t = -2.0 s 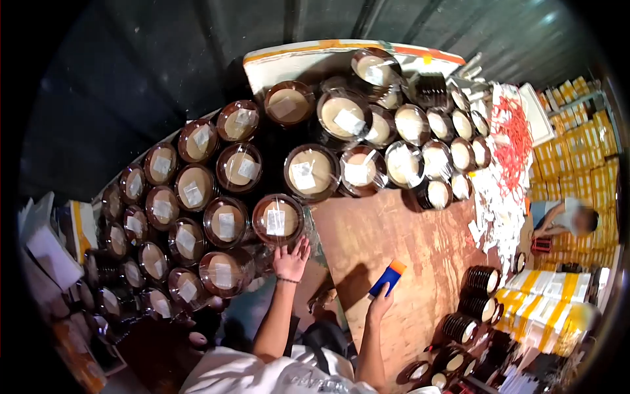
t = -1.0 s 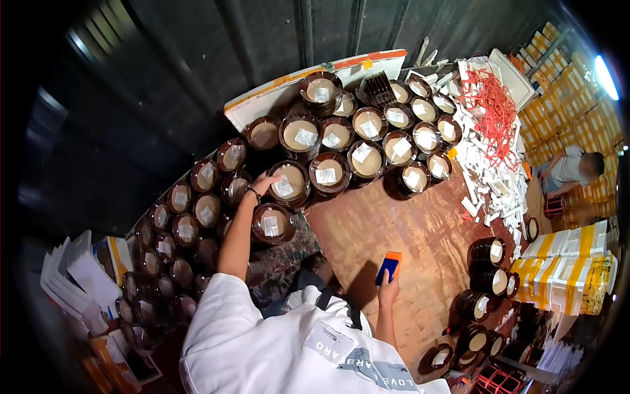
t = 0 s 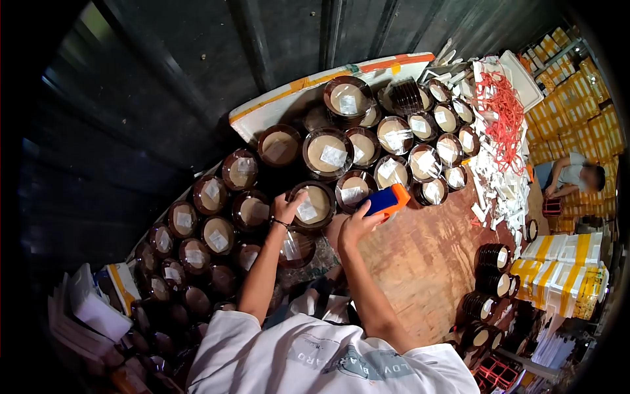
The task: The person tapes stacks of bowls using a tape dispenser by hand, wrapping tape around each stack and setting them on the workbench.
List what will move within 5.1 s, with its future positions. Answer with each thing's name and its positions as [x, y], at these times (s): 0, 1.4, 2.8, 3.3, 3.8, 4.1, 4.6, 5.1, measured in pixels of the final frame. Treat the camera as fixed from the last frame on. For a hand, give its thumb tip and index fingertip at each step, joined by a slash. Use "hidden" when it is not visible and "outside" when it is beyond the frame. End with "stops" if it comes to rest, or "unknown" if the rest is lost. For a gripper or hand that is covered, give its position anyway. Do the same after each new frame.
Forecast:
blue and orange tape dispenser: [384, 201] [411, 273] [411, 296] [436, 313] [477, 278] [480, 274] [455, 283] [431, 300]
stack of brown bowls with white label: [494, 256] [494, 256] [494, 256] [494, 256] [494, 255] [492, 255] [463, 260] [419, 278]
left hand: [304, 192]/[301, 193] [297, 250]/[300, 243] [358, 260]/[363, 261] [458, 246]/[458, 249] [508, 246]/[502, 252] [505, 249]/[500, 254] [482, 253]/[478, 260] [432, 257]/[432, 262]
right hand: [369, 200]/[376, 207] [406, 274]/[407, 271] [421, 302]/[419, 292] [439, 313]/[436, 307] [481, 278]/[480, 273] [484, 270]/[484, 266] [456, 276]/[456, 274] [428, 295]/[426, 292]

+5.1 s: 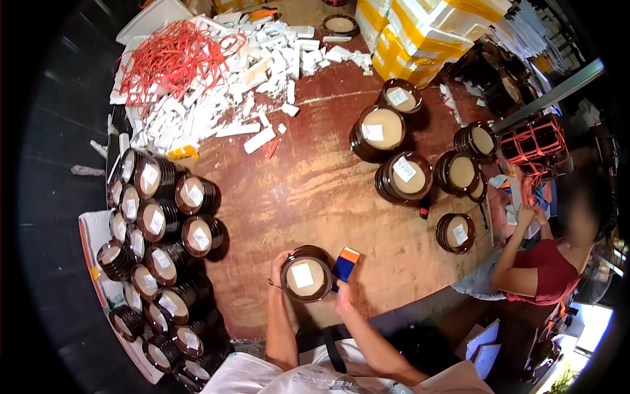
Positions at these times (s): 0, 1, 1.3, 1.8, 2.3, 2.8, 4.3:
blue and orange tape dispenser: [345, 266] [347, 366] outside outside outside [360, 392] [239, 367]
left hand: [284, 252]/[293, 250] [294, 389]/[301, 359] outside outside [280, 392]/[277, 390] [201, 375]/[199, 377] [286, 275]/[286, 272]
right hand: [333, 273]/[331, 270] [361, 385]/[344, 364] outside outside outside outside/[372, 392] [225, 382]/[261, 384]

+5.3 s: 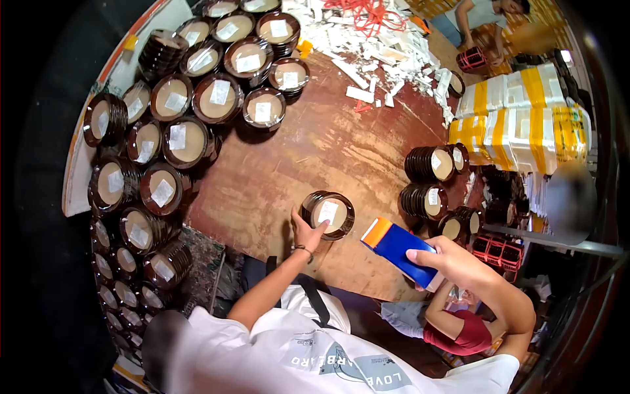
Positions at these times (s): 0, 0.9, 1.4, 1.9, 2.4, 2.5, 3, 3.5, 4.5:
blue and orange tape dispenser: [402, 251] [393, 263] [358, 231] [343, 220] [374, 240] [378, 242] [374, 275] [372, 293] [412, 260]
stack of brown bowls with white label: [328, 215] [317, 209] [315, 200] [307, 198] [338, 209] [326, 208] [334, 210] stops
left hand: [325, 219]/[294, 204] [314, 209]/[305, 200] [310, 196]/[305, 194] [301, 196]/[300, 198] [335, 213]/[336, 216] [325, 212]/[332, 215] [366, 224]/[377, 235] [294, 118]/[299, 132] [320, 183]/[315, 179]
right hand: [409, 252]/[412, 270] [395, 266]/[396, 269] [360, 233]/[361, 236] [343, 226]/[344, 227] [375, 242]/[373, 243] [379, 245]/[375, 244] [376, 287]/[375, 276] [377, 304]/[375, 296] [429, 261]/[417, 277]

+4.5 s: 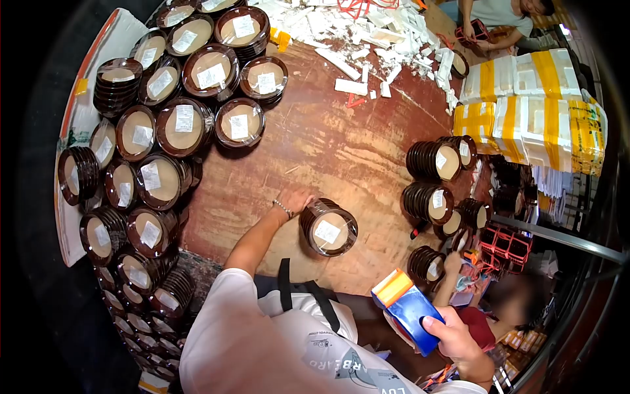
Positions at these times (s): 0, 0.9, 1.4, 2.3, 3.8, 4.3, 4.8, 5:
blue and orange tape dispenser: [408, 310] [403, 308] [407, 320] [350, 243] [358, 222] [373, 198] [341, 236] [356, 224]
stack of brown bowls with white label: [329, 228] [333, 231] [333, 230] [323, 184] [373, 182] [373, 174] [369, 175] [359, 166]
left hand: [313, 195]/[308, 191] [318, 208]/[329, 201] [325, 230]/[321, 201] [326, 161]/[321, 170] [361, 189]/[373, 159] [372, 181]/[381, 152] [378, 167]/[361, 142] [361, 148]/[354, 149]
right hand: [424, 315]/[412, 326] [419, 314]/[405, 324] [420, 323]/[406, 332] [359, 247]/[345, 243] [367, 227]/[362, 221] [385, 200]/[379, 198] [353, 237]/[340, 233] [365, 227]/[351, 227]

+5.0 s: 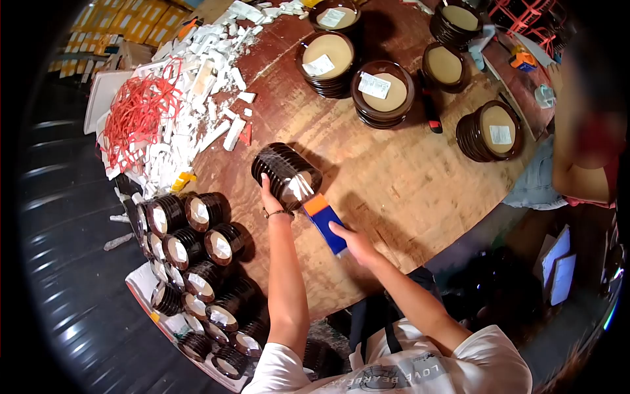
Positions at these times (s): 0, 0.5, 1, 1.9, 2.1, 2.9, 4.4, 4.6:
blue and orange tape dispenser: [326, 224] [261, 185] [216, 170] [310, 185] [279, 185] [293, 117] [308, 332] [307, 331]
stack of brown bowls with white label: [286, 175] [252, 173] [232, 162] [235, 162] [237, 162] [259, 159] [347, 349] [345, 343]
left hand: [262, 171]/[274, 167] [235, 177]/[253, 167] [214, 169]/[215, 163] [215, 168]/[216, 163] [218, 168]/[220, 162] [226, 161]/[243, 152] [346, 356]/[339, 349] [353, 350]/[347, 343]
right hand: [335, 218]/[329, 229] [257, 179]/[277, 186] [208, 159]/[220, 174] [281, 198]/[287, 189] [268, 183]/[292, 174] [288, 125]/[296, 125] [304, 337]/[308, 325] [304, 337]/[307, 325]

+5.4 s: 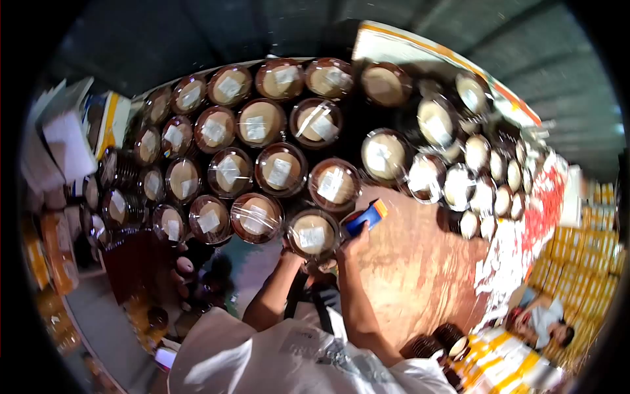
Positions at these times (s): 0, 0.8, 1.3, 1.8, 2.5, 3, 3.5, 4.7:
blue and orange tape dispenser: [365, 218] [360, 231] [387, 244] [407, 241] [419, 245] [419, 240] [408, 260] [409, 235]
stack of brown bowls with white label: [313, 234] [312, 234] [339, 234] [364, 229] [392, 237] [392, 232] [383, 216] [382, 220]
left hand: [302, 225]/[313, 219] [303, 222]/[320, 221] [330, 220]/[344, 220] [361, 224]/[371, 229] [379, 219]/[388, 223] [374, 214]/[387, 215] [371, 209]/[385, 208] [376, 219]/[376, 218]
right hand: [369, 220]/[360, 217] [346, 243]/[348, 234] [375, 250]/[374, 242] [397, 247]/[394, 241] [409, 250]/[404, 241] [404, 247]/[405, 236] [401, 260]/[399, 258] [404, 237]/[400, 235]

